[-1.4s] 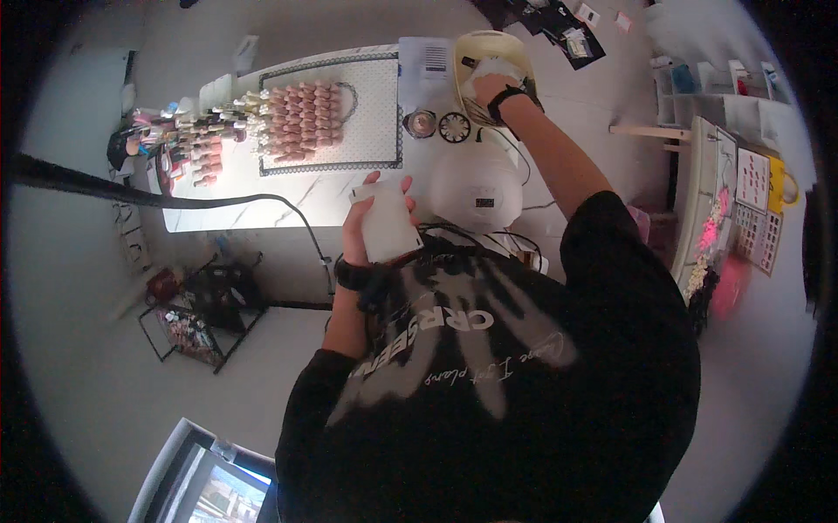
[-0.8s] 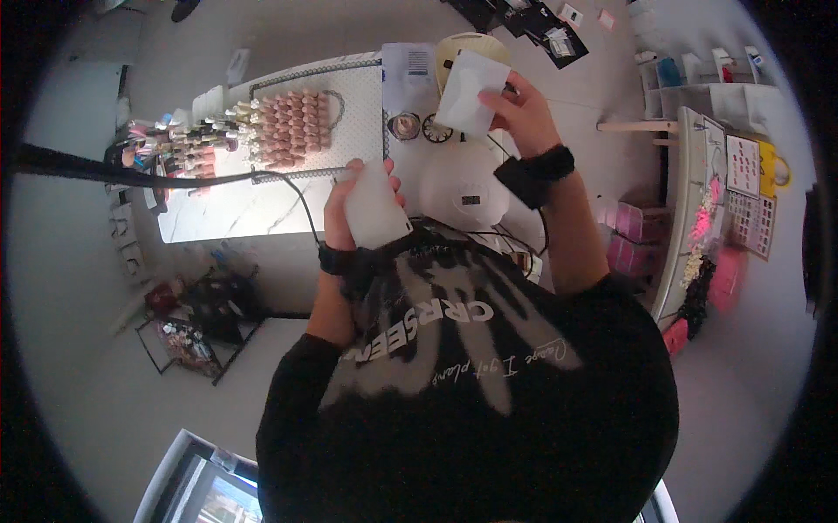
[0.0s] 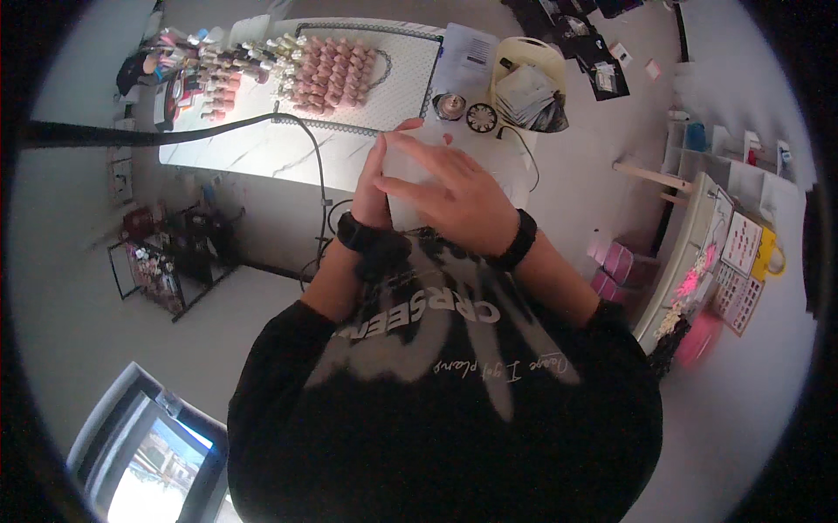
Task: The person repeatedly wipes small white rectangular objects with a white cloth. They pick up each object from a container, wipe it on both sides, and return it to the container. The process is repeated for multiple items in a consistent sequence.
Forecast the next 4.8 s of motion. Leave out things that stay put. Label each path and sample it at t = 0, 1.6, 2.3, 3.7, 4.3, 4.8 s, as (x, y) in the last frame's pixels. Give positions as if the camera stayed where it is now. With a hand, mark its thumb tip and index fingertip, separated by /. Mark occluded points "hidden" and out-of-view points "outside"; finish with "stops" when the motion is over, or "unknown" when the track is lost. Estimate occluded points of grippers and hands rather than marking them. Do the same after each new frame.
stack of flat sachets: (407, 194) (387, 182) (338, 179) (224, 235) (208, 245) (221, 223)
white sachet: (525, 89) (524, 87) (418, 126) (200, 251) (185, 263) hidden
left hand: (375, 130)/(419, 121) (357, 143)/(374, 140) (320, 141)/(325, 132) (196, 205)/(211, 191) (181, 219)/(194, 205) (193, 203)/(212, 190)
right hand: (426, 198)/(399, 185) (525, 93)/(528, 91) (441, 104)/(454, 67) (254, 265)/(235, 250) (242, 273)/(216, 262) (249, 250)/(228, 231)

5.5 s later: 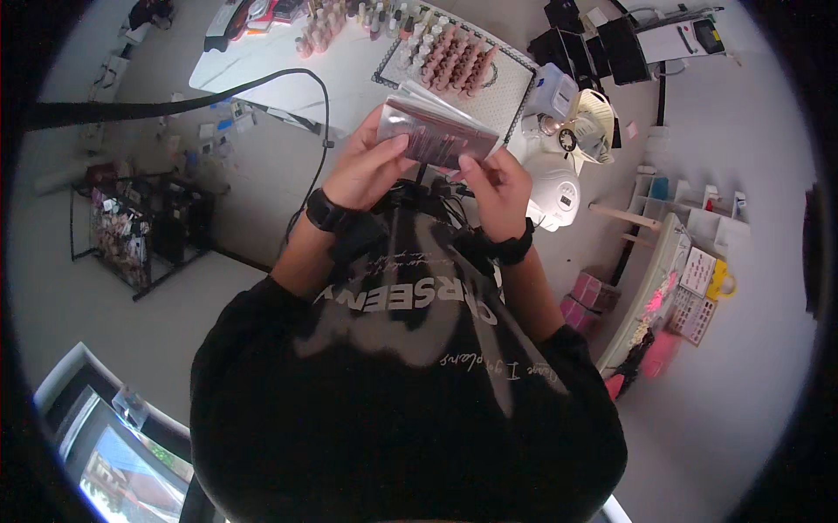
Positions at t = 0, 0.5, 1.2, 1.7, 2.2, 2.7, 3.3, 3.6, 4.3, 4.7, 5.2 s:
stack of flat sachets: (437, 131) (417, 136) (403, 129) (406, 128) (417, 134) (416, 143) (438, 127) (421, 151) (451, 147) (494, 140) (530, 145)
left hand: (400, 135)/(413, 101) (393, 117)/(403, 100) (394, 109)/(405, 84) (402, 106)/(405, 69) (398, 99)/(417, 73) (399, 105)/(428, 85) (410, 115)/(410, 66) (426, 126)/(432, 80) (449, 119)/(451, 100) (497, 122)/(496, 101) (530, 129)/(523, 113)
right hand: (463, 161)/(458, 147) (437, 161)/(428, 145) (427, 153)/(417, 145) (436, 152)/(421, 148) (443, 161)/(427, 160) (434, 170)/(422, 171) (460, 166)/(460, 124) (455, 193)/(432, 147) (471, 176)/(471, 135) (551, 171)/(558, 143) (571, 137)/(572, 125)

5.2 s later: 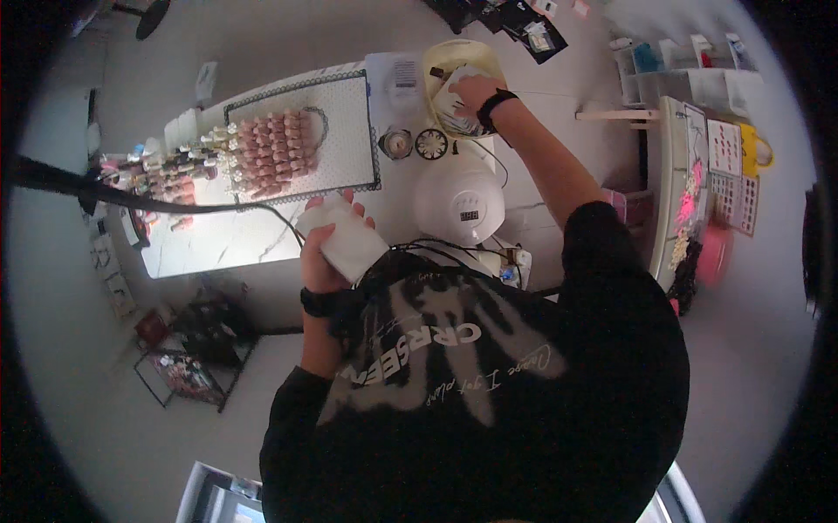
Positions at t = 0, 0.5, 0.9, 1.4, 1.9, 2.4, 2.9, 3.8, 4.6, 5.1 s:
stack of flat sachets: (344, 238) (347, 240) (345, 245) (329, 241) (327, 279) (298, 336) (297, 351) (351, 284) (369, 296) (365, 288)
silver foil sachet: (457, 92) (467, 84) (463, 97) (445, 112) (410, 196) (343, 284) (342, 260) (373, 275) (392, 289) hidden
left hand: (328, 227)/(323, 201) (319, 220)/(320, 202) (317, 224)/(320, 205) (292, 229)/(295, 184) (292, 276)/(290, 212) (268, 335)/(266, 266) (267, 350)/(265, 282) (317, 262)/(311, 228) (332, 260)/(347, 224) (344, 254)/(358, 220)
right hand: (458, 112)/(454, 93) (454, 112)/(448, 100) (477, 98)/(475, 89) (463, 138)/(473, 89) (418, 165)/(415, 120) (336, 251)/(293, 212) (339, 237)/(284, 183) (362, 258)/(341, 216) (359, 290)/(336, 268) (354, 272)/(329, 233)

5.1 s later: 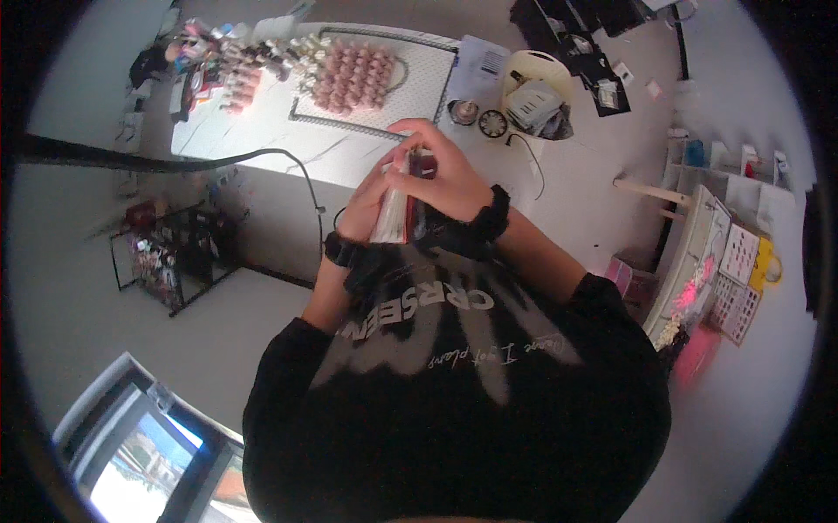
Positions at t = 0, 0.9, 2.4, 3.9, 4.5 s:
stack of flat sachets: (398, 201) (405, 183) (371, 178) (274, 210) (275, 214)
silver foil sachet: (532, 102) (532, 102) (550, 99) (214, 234) (240, 235)
left hand: (394, 162)/(415, 146) (395, 159)/(416, 169) (349, 158)/(370, 149) (266, 176)/(296, 167) (269, 177)/(305, 177)
right hand: (399, 177)/(393, 134) (527, 94)/(536, 77) (561, 114)/(570, 109) (258, 197)/(261, 152) (259, 204)/(262, 152)

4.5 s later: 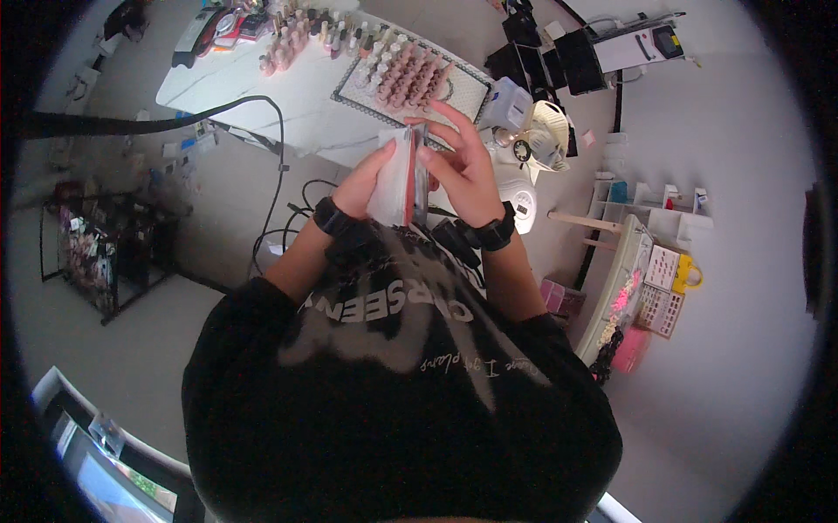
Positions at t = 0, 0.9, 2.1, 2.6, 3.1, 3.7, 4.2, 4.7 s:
stack of flat sachets: (398, 175) (439, 174) (463, 163) (456, 160) (418, 175) (425, 201) (430, 203) (456, 201)
silver foil sachet: hidden (538, 138) (533, 140) (547, 147) (486, 187) (462, 202) (452, 208) hidden
left hand: (386, 137)/(424, 150) (437, 145)/(446, 159) (455, 139)/(465, 153) (451, 128)/(461, 151) (408, 144)/(431, 153) (418, 169)/(445, 177) (429, 168)/(444, 181) (457, 171)/(463, 177)
right hand: (422, 155)/(435, 107) (540, 161)/(545, 151) (534, 144)/(535, 146) (537, 182)/(541, 171) (505, 181)/(509, 162) (473, 186)/(472, 162) (463, 170)/(450, 150) (487, 167)/(482, 144)

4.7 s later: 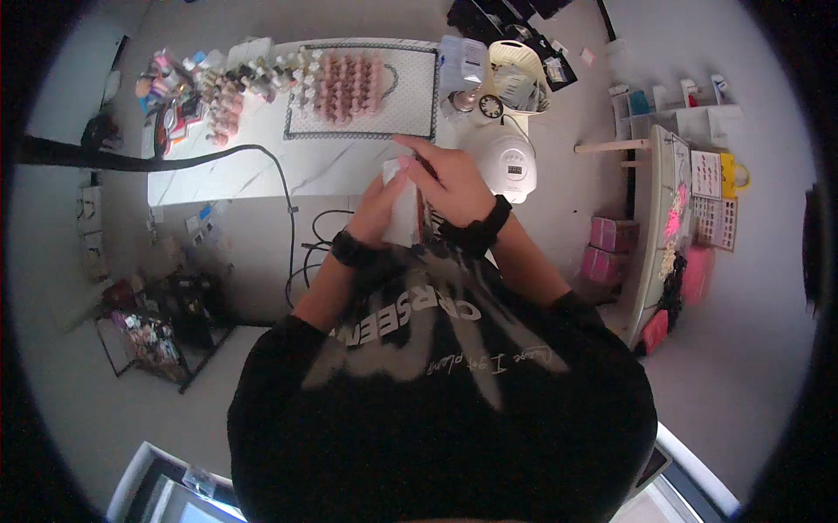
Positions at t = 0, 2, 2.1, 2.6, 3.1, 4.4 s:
stack of flat sachets: (407, 204) (446, 163) (442, 159) (392, 148) (331, 201) (268, 287)
silver foil sachet: (515, 85) (525, 76) (524, 70) (504, 69) (311, 200) (239, 324)
left hand: (401, 170)/(418, 169) (428, 135)/(449, 144) (423, 131)/(444, 143) (358, 123)/(387, 129) (296, 180)/(328, 156) (243, 259)/(267, 239)
right hand: (414, 161)/(402, 137) (530, 76)/(532, 70) (532, 74)/(530, 71) (510, 65)/(514, 51) (325, 158)/(307, 146) (231, 274)/(218, 253)

